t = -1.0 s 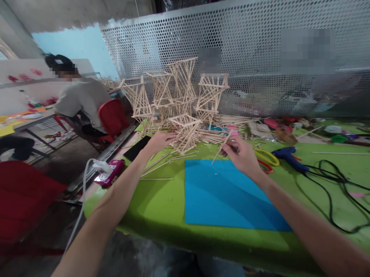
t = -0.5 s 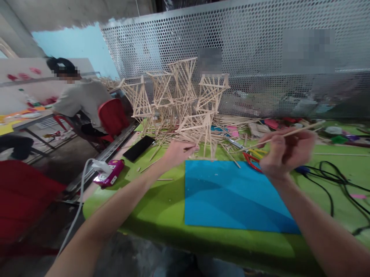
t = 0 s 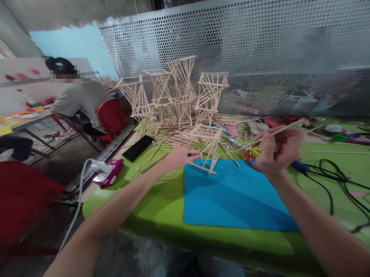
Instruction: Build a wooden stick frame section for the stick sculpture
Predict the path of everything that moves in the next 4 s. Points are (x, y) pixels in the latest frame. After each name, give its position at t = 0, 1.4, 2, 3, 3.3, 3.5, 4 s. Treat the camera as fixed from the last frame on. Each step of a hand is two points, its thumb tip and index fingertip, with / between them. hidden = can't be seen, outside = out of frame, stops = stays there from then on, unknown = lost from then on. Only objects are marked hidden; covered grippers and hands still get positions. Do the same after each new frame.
single thin wooden stick: (273, 134) (205, 143) stops
left hand: (201, 157)/(202, 157) (199, 163)/(199, 161) (197, 163)/(198, 161) (198, 166)/(198, 162) stops
right hand: (265, 135)/(268, 133) (209, 146)/(208, 152) (211, 143)/(210, 144) (207, 145)/(215, 147) stops

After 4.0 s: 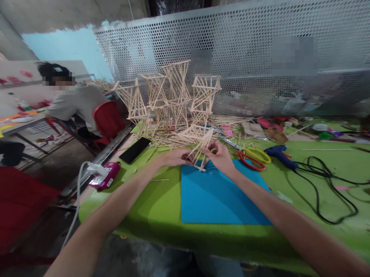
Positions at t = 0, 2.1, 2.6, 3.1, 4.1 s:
single thin wooden stick: (200, 145) (209, 164) stops
dark blue hot glue gun: (280, 154) hidden hidden (220, 156) (212, 157)

